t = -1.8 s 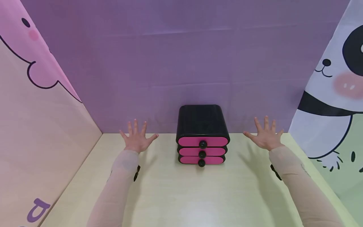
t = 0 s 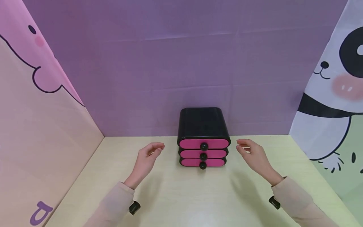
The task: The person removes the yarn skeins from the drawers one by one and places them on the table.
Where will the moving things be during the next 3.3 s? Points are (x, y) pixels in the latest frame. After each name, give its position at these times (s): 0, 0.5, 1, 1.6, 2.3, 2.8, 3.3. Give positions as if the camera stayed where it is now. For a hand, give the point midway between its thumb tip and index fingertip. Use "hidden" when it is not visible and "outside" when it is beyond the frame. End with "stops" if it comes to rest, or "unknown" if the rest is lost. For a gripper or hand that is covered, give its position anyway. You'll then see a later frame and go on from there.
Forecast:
left hand: (158, 146) (169, 149) (179, 126) (183, 128) unknown
right hand: (230, 143) (217, 154) (213, 158) (208, 161) (205, 150) (198, 146) (196, 146)

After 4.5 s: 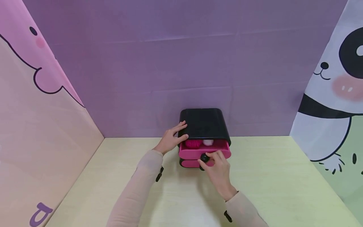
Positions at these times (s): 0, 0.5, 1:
pink top drawer with black knob: (205, 151) (205, 157) (206, 160)
right hand: (196, 157) (196, 164) (198, 170)

